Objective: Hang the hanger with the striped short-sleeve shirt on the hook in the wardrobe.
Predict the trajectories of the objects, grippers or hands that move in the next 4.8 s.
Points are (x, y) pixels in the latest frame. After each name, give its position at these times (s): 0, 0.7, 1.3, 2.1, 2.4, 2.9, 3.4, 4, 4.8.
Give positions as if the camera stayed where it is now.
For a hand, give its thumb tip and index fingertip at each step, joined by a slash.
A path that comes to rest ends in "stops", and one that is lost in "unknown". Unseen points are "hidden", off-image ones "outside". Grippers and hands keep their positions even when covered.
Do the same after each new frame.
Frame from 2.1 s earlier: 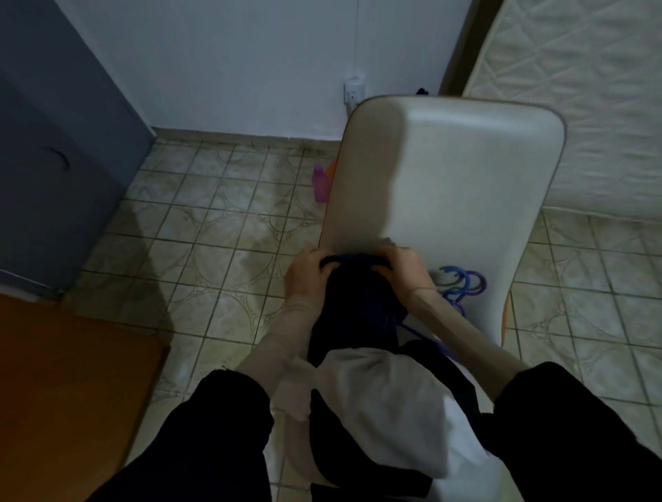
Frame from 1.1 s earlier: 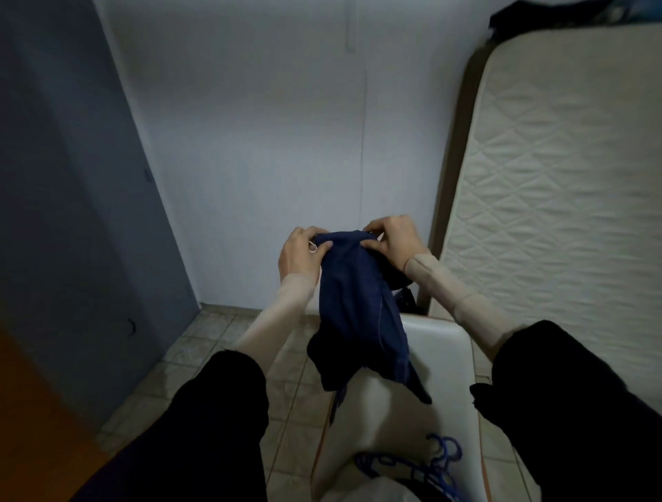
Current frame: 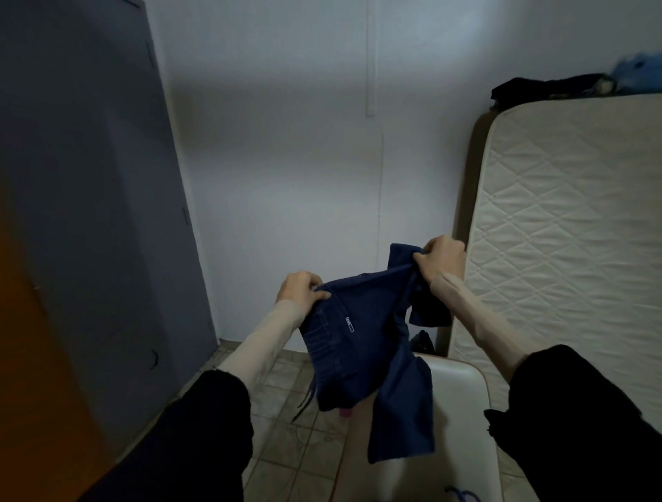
navy blue drawstring shorts: (372, 336) (333, 385) (370, 358) (315, 347) (286, 349) (270, 377) (294, 343) (302, 365) (328, 448)
left hand: (328, 296)/(322, 299) (340, 254)/(323, 260) (333, 249)/(324, 223) (336, 238)/(336, 224) (292, 243)/(291, 232) (244, 274)/(241, 262) (210, 273)/(204, 265) (248, 281)/(244, 272) (288, 399)/(288, 391)
right hand: (423, 253)/(425, 254) (332, 321)/(348, 307) (347, 271)/(344, 269) (387, 307)/(379, 280) (373, 313)/(371, 304) (360, 324)/(356, 308) (343, 270)/(338, 268) (371, 295)/(368, 288) (373, 413)/(372, 401)

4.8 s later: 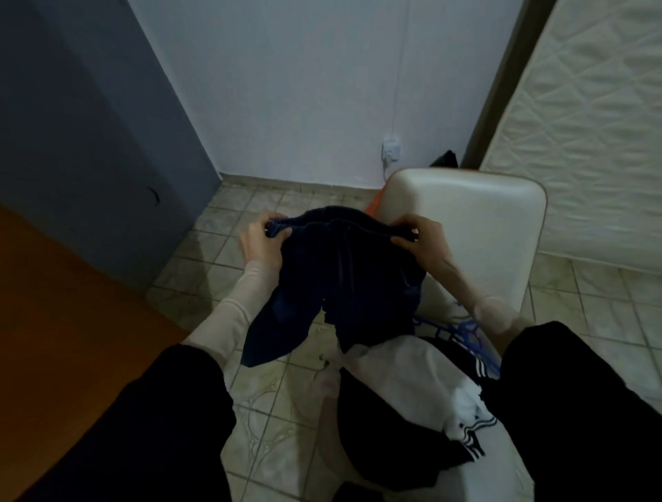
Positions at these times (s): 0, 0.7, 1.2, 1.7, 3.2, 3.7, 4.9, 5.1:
navy blue drawstring shorts: (339, 279) (371, 303) (368, 303) (362, 265) (343, 150) (310, 78) (360, 131) (412, 139)
blue plastic hanger: (458, 333) (460, 337) (464, 335) (482, 283) hidden hidden hidden hidden
left hand: (287, 231)/(286, 222) (354, 253)/(351, 248) (351, 252)/(350, 247) (329, 173)/(329, 166) outside outside outside outside
right hand: (394, 242)/(393, 229) (462, 342)/(468, 340) (460, 329)/(460, 323) (481, 265)/(476, 260) outside outside outside outside

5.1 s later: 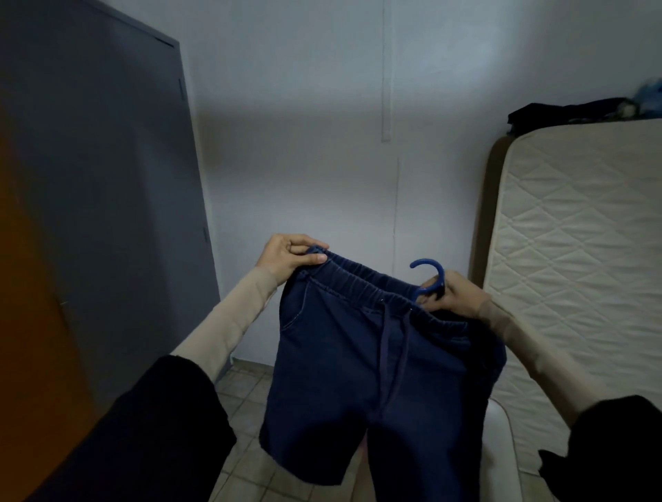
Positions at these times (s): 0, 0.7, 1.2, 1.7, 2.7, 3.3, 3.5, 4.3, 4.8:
navy blue drawstring shorts: (381, 378) (414, 385) (405, 393) (363, 398) outside hidden hidden hidden hidden
blue plastic hanger: (419, 293) (404, 291) (410, 283) (372, 300) outside hidden hidden hidden hidden
left hand: (323, 261)/(327, 249) (376, 276)/(372, 265) (392, 273)/(388, 275) (353, 293)/(349, 296) outside unknown
right hand: (420, 312)/(417, 302) (411, 283)/(413, 280) (418, 273)/(419, 274) (387, 301)/(384, 290) outside unknown

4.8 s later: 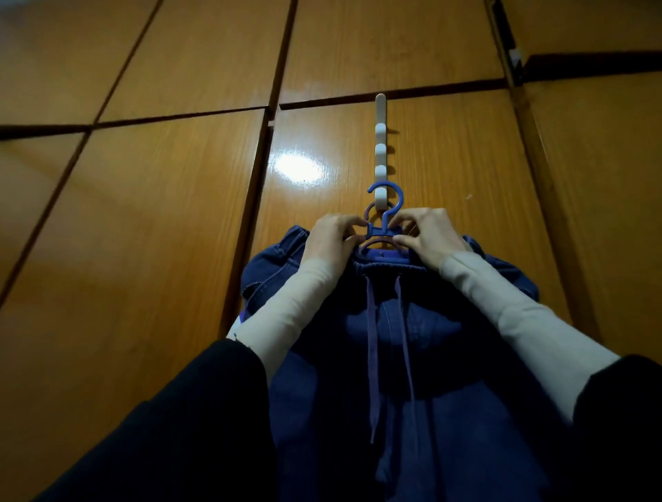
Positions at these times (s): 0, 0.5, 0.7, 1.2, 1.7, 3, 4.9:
blue plastic hanger: (383, 236) (373, 241) (376, 250) (378, 244) stops
left hand: (361, 236)/(365, 223) (358, 239)/(361, 233) (359, 245)/(359, 241) (305, 237)/(297, 239) (301, 237)/(296, 245) (327, 280)/(311, 248) unknown
right hand: (390, 239)/(387, 227) (384, 238)/(383, 228) (388, 240)/(384, 230) (437, 238)/(446, 245) (452, 248)/(456, 248) (406, 281)/(430, 242) unknown

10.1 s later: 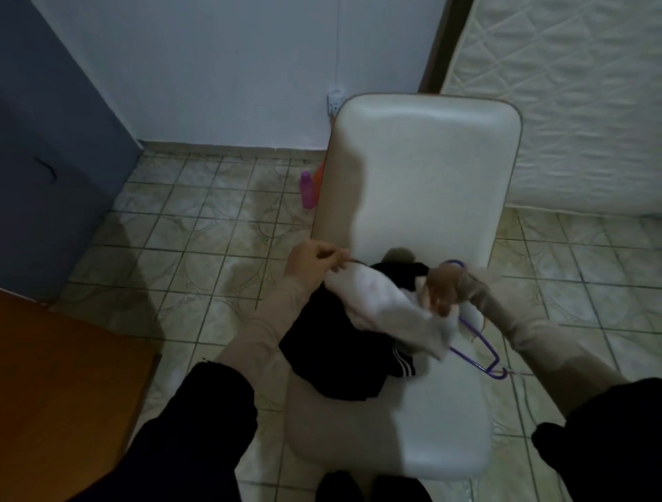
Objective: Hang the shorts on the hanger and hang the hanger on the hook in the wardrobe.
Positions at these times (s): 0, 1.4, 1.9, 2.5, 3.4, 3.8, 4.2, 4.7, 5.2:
black and white jacket with bear patch: (362, 326) (370, 340) (371, 338) (374, 316) (351, 179) (301, 135) (222, 48) (232, 22) (500, 102)
left hand: (347, 252)/(347, 261) (331, 317)/(336, 316) (325, 311)/(333, 308) (344, 245)/(347, 239) outside unknown
right hand: (431, 308)/(428, 300) (393, 322)/(389, 309) (381, 305)/(404, 287) (423, 250)/(415, 246) outside unknown

